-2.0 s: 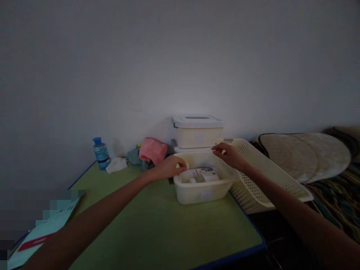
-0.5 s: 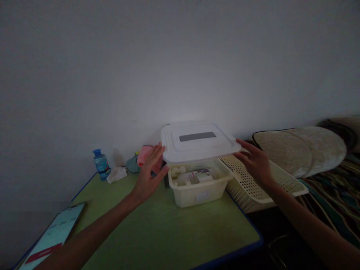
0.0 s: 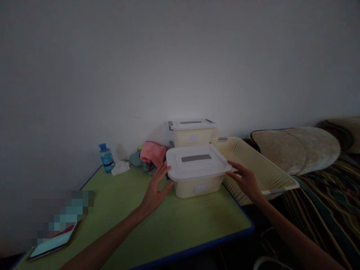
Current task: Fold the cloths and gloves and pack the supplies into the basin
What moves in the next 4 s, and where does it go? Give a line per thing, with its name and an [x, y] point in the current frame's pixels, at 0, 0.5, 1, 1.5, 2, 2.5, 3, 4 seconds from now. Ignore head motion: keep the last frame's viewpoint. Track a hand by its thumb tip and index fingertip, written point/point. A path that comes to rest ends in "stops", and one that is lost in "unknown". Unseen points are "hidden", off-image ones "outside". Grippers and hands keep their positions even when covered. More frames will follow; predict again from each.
left hand: [172, 182]/[171, 167] [174, 181]/[173, 169] [171, 163]/[167, 157] [177, 165]/[169, 153] [177, 166]/[169, 149] [176, 166]/[172, 148] [175, 164]/[166, 154] [184, 179]/[171, 163]
right hand: [226, 170]/[226, 161] [226, 172]/[224, 164] [225, 157]/[222, 155] [218, 160]/[214, 157] [218, 160]/[213, 156] [218, 160]/[212, 154] unknown

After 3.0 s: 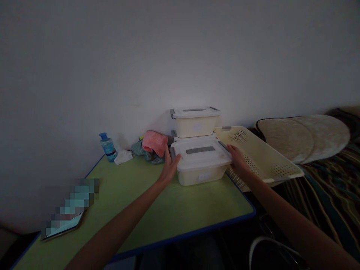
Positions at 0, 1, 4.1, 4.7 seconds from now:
white lid with gray handle: [200, 151] [202, 143] [200, 162] [200, 162]
cream storage box with white lid: [193, 139] hidden [196, 132] [207, 140]
empty cream storage box: [195, 125] [195, 125] [200, 108] [215, 91]
white lid with gray handle: [195, 112] [195, 112] [200, 90] [219, 59]
left hand: [179, 153]/[169, 143] [189, 168]/[175, 152] [184, 119]/[180, 111] [185, 111]/[183, 108]

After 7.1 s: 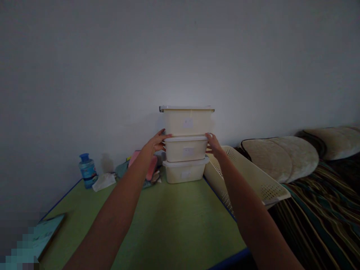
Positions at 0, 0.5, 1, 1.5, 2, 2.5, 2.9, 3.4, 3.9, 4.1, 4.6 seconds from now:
empty cream storage box: [187, 122] [186, 121] [187, 121] [187, 121] [188, 121] [189, 112] [178, 94] [148, 144] [142, 213] [142, 220] [142, 225]
white lid with gray handle: [187, 107] [186, 107] [187, 107] [187, 107] [187, 107] [188, 98] [177, 72] [145, 109] [142, 178] [142, 186] [142, 192]
right hand: [206, 133]/[206, 133] [203, 131]/[204, 131] [204, 130]/[207, 127] [203, 129]/[205, 125] [200, 130]/[200, 128] [200, 124]/[203, 124] [193, 113]/[195, 106] [176, 158]/[181, 133] [168, 216]/[173, 194] [167, 221]/[172, 199] [167, 228]/[170, 210]

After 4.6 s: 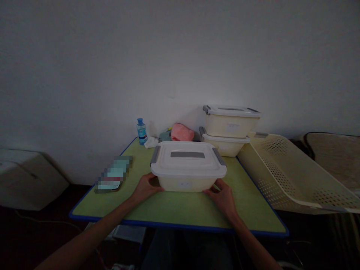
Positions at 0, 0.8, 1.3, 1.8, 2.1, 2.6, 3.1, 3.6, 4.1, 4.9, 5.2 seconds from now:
left hand: [164, 188]/[163, 177] [158, 185]/[160, 173] [162, 142]/[165, 138] [161, 151]/[161, 142] [161, 151]/[162, 142] [160, 152]/[162, 141] [158, 151]/[163, 142] [157, 151]/[161, 142] [156, 151]/[161, 143] [155, 150]/[156, 142] [153, 175]/[152, 156]
right hand: [204, 189]/[207, 178] [215, 188]/[212, 176] [213, 148]/[208, 141] [213, 150]/[208, 143] [217, 152]/[210, 145] [216, 154]/[212, 146] [216, 153]/[211, 145] [217, 153]/[212, 145] [217, 152]/[213, 146] [228, 159]/[227, 152] [223, 178]/[227, 161]

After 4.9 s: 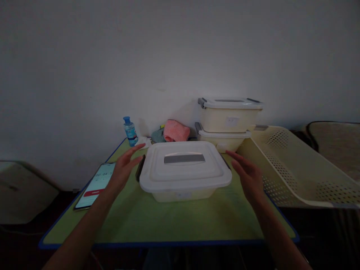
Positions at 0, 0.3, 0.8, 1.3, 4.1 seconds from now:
white lid with gray handle: [184, 162] [184, 162] [185, 162] [190, 149] [233, 101]
left hand: [144, 155]/[145, 145] [141, 187]/[139, 164] [150, 188]/[145, 168] [151, 175]/[146, 156] [161, 117]/[165, 121]
right hand: [231, 160]/[229, 152] [226, 185]/[229, 162] [219, 182]/[225, 162] [228, 172]/[235, 151] [231, 137]/[232, 135]

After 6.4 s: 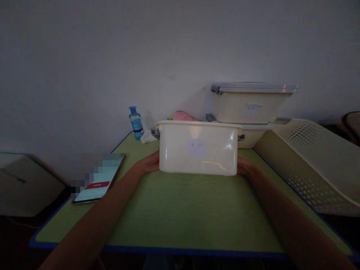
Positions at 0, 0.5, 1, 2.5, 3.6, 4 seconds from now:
empty cream storage box: [198, 148] [198, 147] [198, 147] [204, 156] [256, 175] [255, 161]
right hand: [216, 154]/[211, 151] [217, 152]/[214, 145] [216, 155]/[212, 148] [233, 156]/[230, 152] [287, 176]/[284, 164] unknown

